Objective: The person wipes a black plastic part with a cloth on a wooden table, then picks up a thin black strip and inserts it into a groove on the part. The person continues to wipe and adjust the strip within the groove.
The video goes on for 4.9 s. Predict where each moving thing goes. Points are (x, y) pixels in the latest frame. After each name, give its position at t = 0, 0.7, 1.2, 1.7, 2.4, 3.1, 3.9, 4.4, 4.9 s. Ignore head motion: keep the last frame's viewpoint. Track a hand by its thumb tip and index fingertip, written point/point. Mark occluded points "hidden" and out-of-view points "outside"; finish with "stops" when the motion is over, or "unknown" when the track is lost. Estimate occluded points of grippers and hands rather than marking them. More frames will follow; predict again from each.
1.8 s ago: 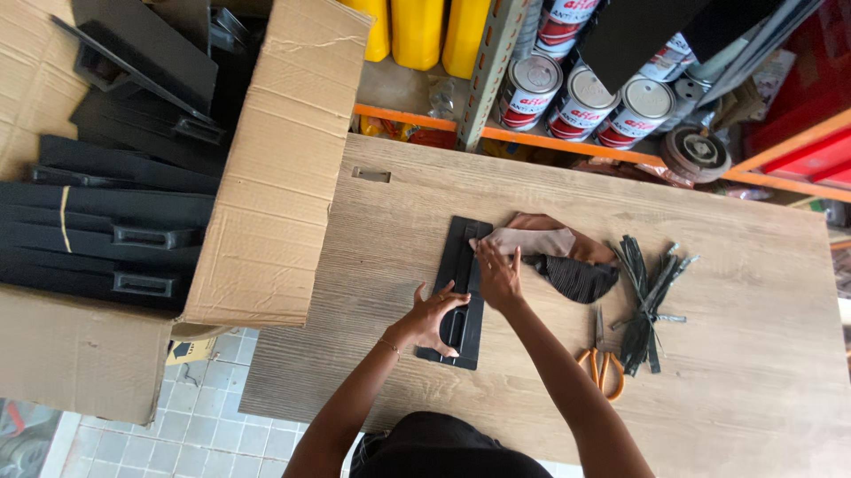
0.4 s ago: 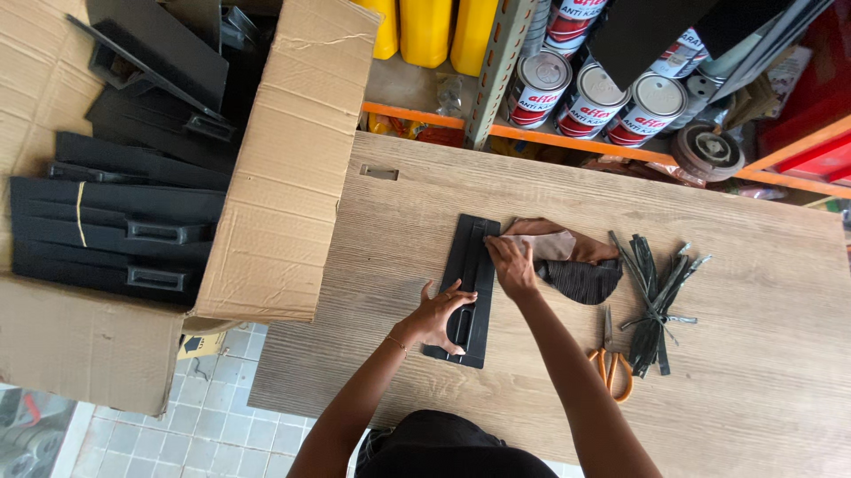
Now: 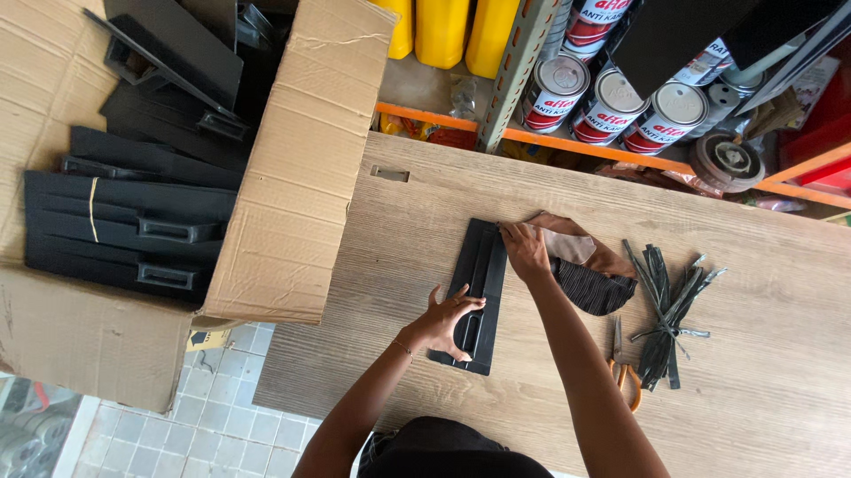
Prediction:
brown and black cloth: (574, 260) (578, 264) (578, 251) (574, 253) (568, 253) (566, 253) (553, 245) (571, 244) (575, 249)
right hand: (508, 240)/(500, 231) (507, 282)/(493, 271) (507, 257)/(496, 226) (504, 274)/(496, 233) (502, 256)/(497, 235) (471, 269)/(485, 237) (467, 246)/(482, 218) (485, 245)/(497, 216) (490, 270)/(506, 242)

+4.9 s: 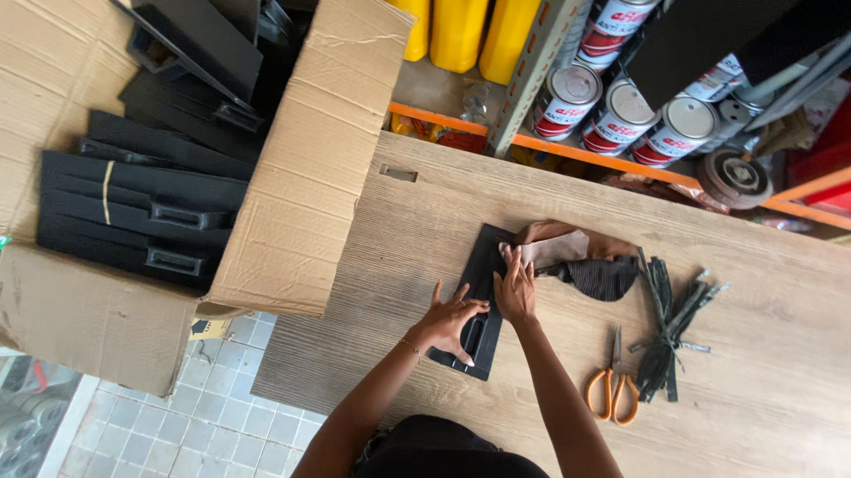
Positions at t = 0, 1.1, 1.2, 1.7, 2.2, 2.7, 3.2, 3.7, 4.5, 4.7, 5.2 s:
brown and black cloth: (580, 258) (541, 319) (537, 327) (546, 328) (547, 321) (555, 271) (563, 273) (553, 317) (559, 306) (567, 294) (574, 263)
right hand: (494, 274)/(511, 247) (476, 342)/(473, 332) (470, 359)/(465, 344) (479, 335)/(495, 306) (488, 326)/(481, 303) (488, 286)/(489, 260) (494, 263)/(511, 240) (480, 343)/(487, 313) (508, 334)/(489, 312) (508, 313)/(498, 288) (514, 265)/(513, 236)

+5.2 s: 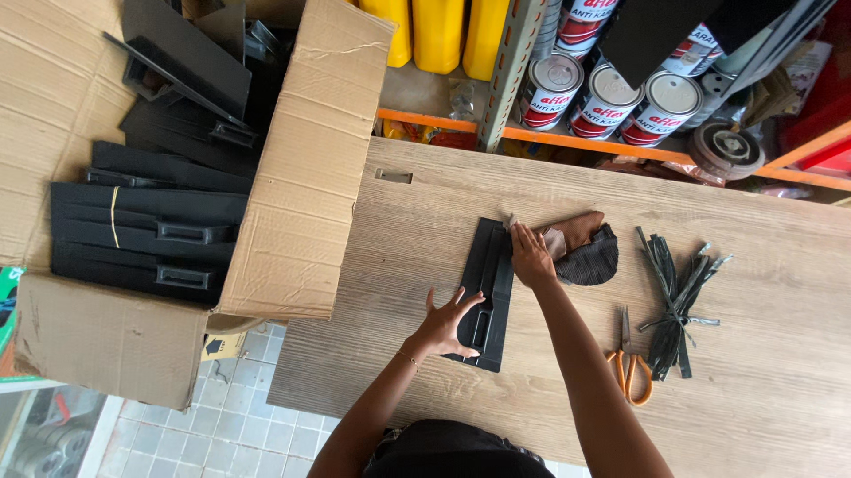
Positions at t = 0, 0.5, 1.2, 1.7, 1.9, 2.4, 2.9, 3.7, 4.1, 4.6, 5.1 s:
black plastic trowel: (484, 293) (483, 292) (486, 297) (486, 296) (495, 292) (497, 295) (483, 285) (477, 284) (480, 284) (480, 290) (468, 283)
brown and black cloth: (573, 247) (566, 265) (567, 311) (574, 314) (578, 315) (545, 321) (517, 313) (521, 262) (514, 265) (520, 254) (516, 282)
left hand: (472, 358)/(482, 299) (472, 358)/(483, 296) (473, 359)/(484, 300) (476, 358)/(503, 311) (486, 357)/(495, 322) (480, 369)/(485, 317) (502, 370)/(474, 286) (494, 372)/(480, 288) (497, 369)/(482, 287) (479, 353)/(468, 293) (451, 326)/(452, 282)
right hand: (515, 254)/(510, 226) (509, 285)/(499, 260) (506, 335)/(494, 314) (540, 299)/(535, 280) (546, 304)/(541, 287) (516, 339)/(506, 321) (496, 345)/(479, 325) (488, 261)/(477, 239) (493, 288)/(476, 271) (487, 255)/(471, 232) (475, 339)/(468, 313)

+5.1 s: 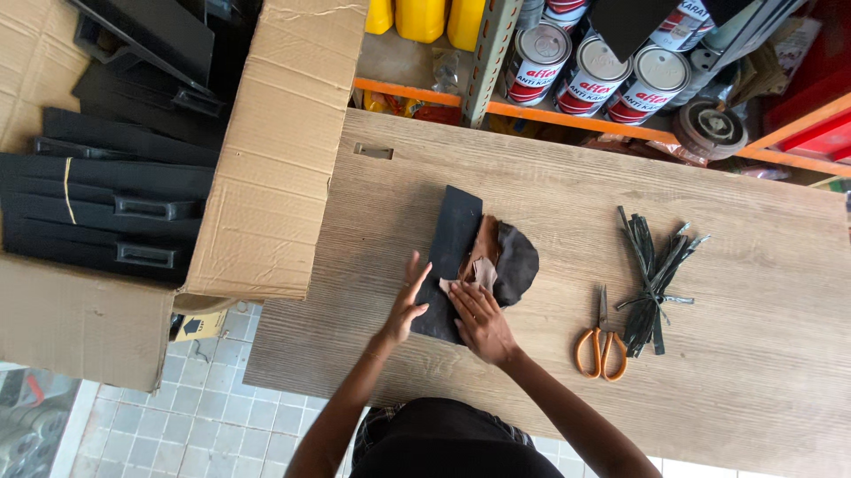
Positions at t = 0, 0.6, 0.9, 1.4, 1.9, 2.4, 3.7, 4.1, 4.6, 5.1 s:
black plastic trowel: (448, 263) (445, 266) (445, 262) (463, 271) (462, 268) (451, 266) (447, 262) (447, 263) (446, 261) (465, 271)
brown and black cloth: (496, 262) (517, 237) (495, 237) (513, 260) (514, 262) (519, 241) (502, 265) (521, 237) (509, 248) (504, 288)
left hand: (430, 306)/(431, 262) (429, 346)/(423, 261) (432, 343)/(423, 257) (433, 347)/(452, 265) (434, 346)/(444, 261) (424, 339)/(429, 253) (439, 342)/(441, 267) (430, 341)/(440, 268) (432, 339)/(440, 267) (447, 302)/(426, 249)
right hand: (454, 319)/(448, 293) (455, 257)/(457, 230) (441, 311)/(440, 273) (471, 280)/(473, 253) (448, 304)/(454, 268) (460, 241)/(466, 217) (454, 301)/(451, 281) (464, 234)/(460, 211) (460, 278)/(454, 250) (454, 342)/(450, 309)

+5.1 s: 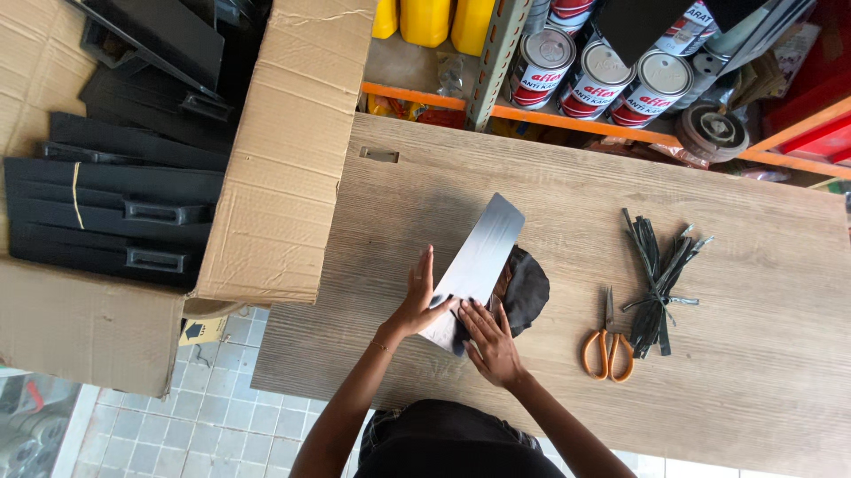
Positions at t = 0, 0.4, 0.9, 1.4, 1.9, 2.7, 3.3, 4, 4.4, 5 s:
black plastic trowel: (473, 272) (474, 266) (460, 266) (460, 268) (459, 265) (454, 272) (464, 276) stops
brown and black cloth: (513, 289) (511, 284) (515, 285) (512, 286) (514, 281) (518, 304) (534, 312) stops
thin black strip: hidden hidden hidden hidden hidden hidden hidden hidden (656, 274) (578, 270)
left hand: (456, 304)/(434, 251) (449, 305)/(464, 267) (456, 305)/(474, 291) (449, 289)/(447, 265) (448, 287)/(456, 264) (462, 311)/(447, 274) (580, 304)/(593, 292) (632, 280)/(625, 281) (664, 281)/(652, 280) (582, 274)/(575, 271)
right hand: (463, 344)/(458, 311) (494, 277)/(497, 244) (506, 282)/(502, 259) (478, 284)/(471, 259) (472, 267)/(487, 238) (462, 313)/(473, 280) (550, 303)/(558, 293) (629, 296)/(632, 295) (653, 289)/(657, 286) (576, 282)/(579, 280)

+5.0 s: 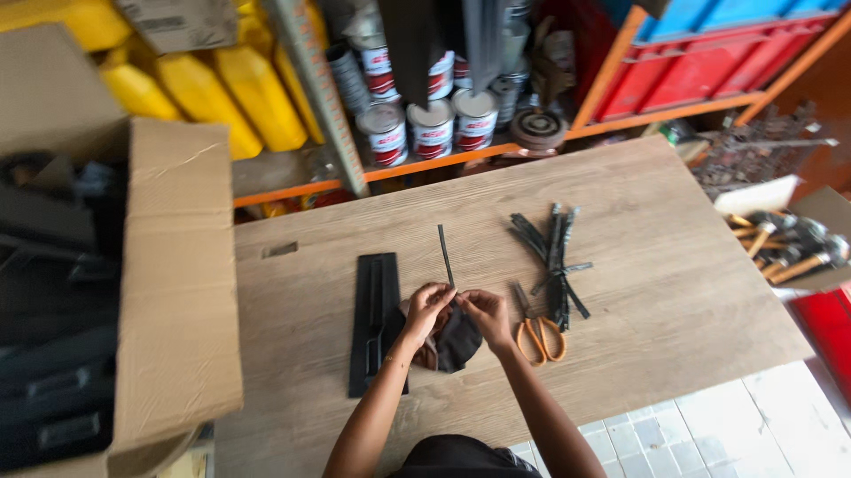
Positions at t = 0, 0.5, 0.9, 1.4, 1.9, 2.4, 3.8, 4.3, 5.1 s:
thin black strip: (452, 287) (391, 345) (377, 358) (378, 346) (379, 345) (347, 356) (354, 339) (296, 330) (365, 348)
thin black strip: hidden hidden hidden hidden hidden (402, 326) (471, 297) stops
left hand: (455, 289)/(452, 288) (403, 358)/(402, 355) (389, 374)/(387, 368) (378, 352)/(377, 351) (376, 348)/(381, 352) (337, 349)/(343, 349) (360, 350)/(349, 346) (296, 325)/(288, 333) (360, 399)/(340, 358)
right hand: (455, 298)/(457, 295) (396, 345)/(394, 343) (386, 364)/(385, 355) (383, 359)/(385, 353) (389, 351)/(386, 351) (425, 327)/(424, 326) (383, 363)/(382, 349) (377, 368)/(376, 370) (368, 356)/(358, 354)

